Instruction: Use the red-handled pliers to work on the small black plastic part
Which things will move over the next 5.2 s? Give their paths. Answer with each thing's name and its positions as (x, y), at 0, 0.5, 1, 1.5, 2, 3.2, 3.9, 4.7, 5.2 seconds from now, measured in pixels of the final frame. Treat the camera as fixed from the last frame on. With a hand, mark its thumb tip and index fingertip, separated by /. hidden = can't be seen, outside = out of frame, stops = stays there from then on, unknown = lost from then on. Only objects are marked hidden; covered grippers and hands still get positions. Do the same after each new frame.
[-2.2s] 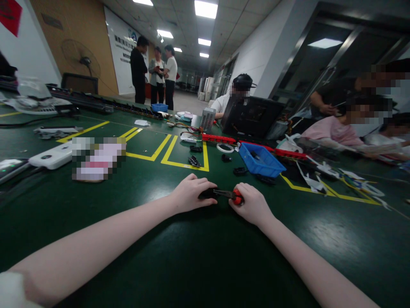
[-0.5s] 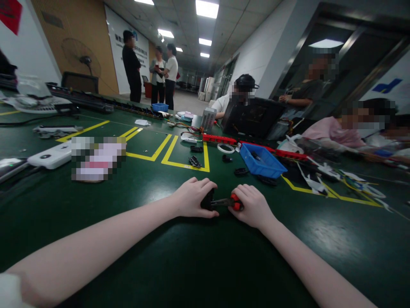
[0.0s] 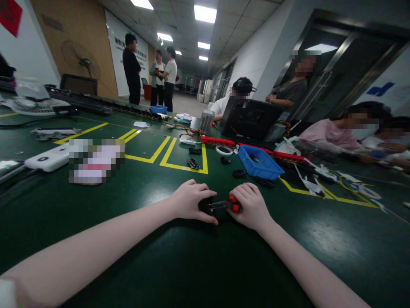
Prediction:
right hand: (229, 204)/(230, 198) (230, 205)/(229, 199) (227, 207)/(230, 203) (227, 204)/(229, 202) (228, 202)/(231, 204) (232, 198)/(231, 201) (223, 207)/(231, 204) stops

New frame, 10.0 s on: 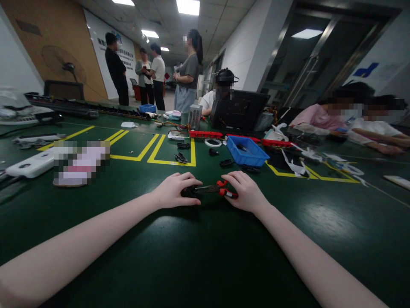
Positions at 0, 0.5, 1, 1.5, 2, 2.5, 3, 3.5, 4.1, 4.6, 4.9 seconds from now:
right hand: (227, 192)/(221, 179) (224, 194)/(222, 183) (224, 193)/(222, 181) (224, 193)/(222, 182) (217, 198)/(221, 185) (220, 194)/(223, 180) (218, 196)/(221, 184) (218, 194)/(222, 183) (220, 193)/(223, 178) (217, 196)/(221, 183) (217, 196)/(220, 185)

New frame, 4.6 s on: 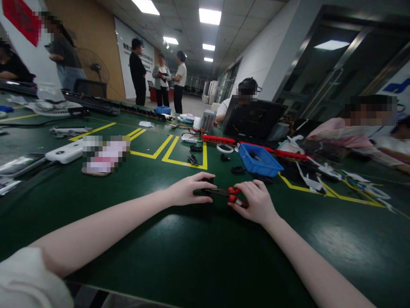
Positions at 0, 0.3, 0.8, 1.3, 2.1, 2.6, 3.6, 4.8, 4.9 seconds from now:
small black plastic part: (204, 191) (203, 190) (203, 190) (204, 186) (210, 182) (210, 188) (201, 190) stops
left hand: (210, 200)/(218, 190) (209, 200)/(214, 190) (208, 195)/(211, 192) (207, 190)/(208, 191) (208, 184)/(210, 190) (208, 189)/(211, 192) (205, 187)/(206, 190) (207, 193)/(208, 190) (207, 195)/(209, 190)

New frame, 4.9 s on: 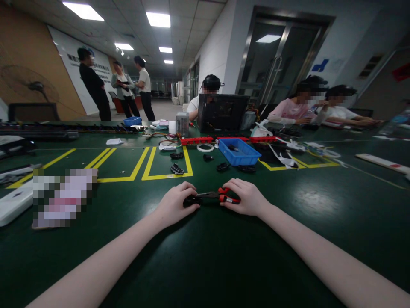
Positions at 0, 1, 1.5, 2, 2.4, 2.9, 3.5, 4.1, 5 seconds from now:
left hand: (198, 205)/(198, 199) (198, 203)/(198, 199) (197, 203)/(199, 199) (198, 201)/(198, 198) (196, 203)/(198, 198) (194, 198)/(198, 196) (196, 201)/(200, 192) stops

